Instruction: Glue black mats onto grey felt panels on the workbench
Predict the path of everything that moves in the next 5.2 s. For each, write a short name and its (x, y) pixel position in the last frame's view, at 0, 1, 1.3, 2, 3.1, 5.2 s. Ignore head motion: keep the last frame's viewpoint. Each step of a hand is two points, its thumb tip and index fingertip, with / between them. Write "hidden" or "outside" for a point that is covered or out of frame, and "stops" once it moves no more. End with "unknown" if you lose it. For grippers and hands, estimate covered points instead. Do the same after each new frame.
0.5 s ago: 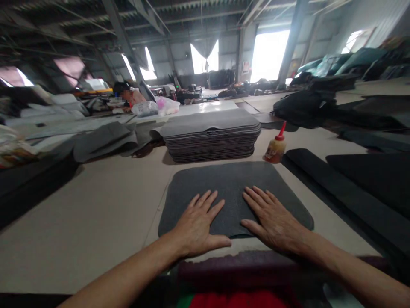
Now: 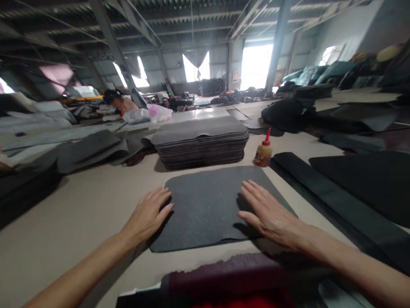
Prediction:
dark grey felt mat panel: (215, 205) (215, 205) (215, 205) (215, 205) (215, 205) (198, 121)
left hand: (172, 207)/(172, 196) (188, 206)/(189, 191) (189, 206)/(188, 191) (189, 193)/(187, 181) (224, 227)/(218, 202) (149, 122)/(158, 118)
right hand: (241, 215)/(241, 191) (246, 189)/(260, 177) (269, 187)/(275, 179) (206, 183)/(212, 172) (235, 218)/(237, 196) (245, 112)/(236, 107)

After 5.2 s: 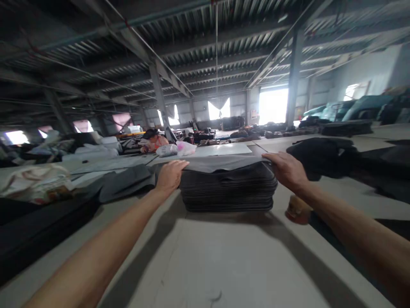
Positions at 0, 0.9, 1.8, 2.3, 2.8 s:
dark grey felt mat panel: (223, 164) (230, 133) (226, 168) (217, 170) (220, 169)
left hand: (181, 165)/(188, 161) (178, 133)/(180, 128) (180, 182)/(187, 175) unknown
right hand: (273, 159)/(262, 153) (267, 126)/(263, 119) (270, 172)/(261, 167) (253, 165)/(256, 161) (259, 165)/(264, 161)

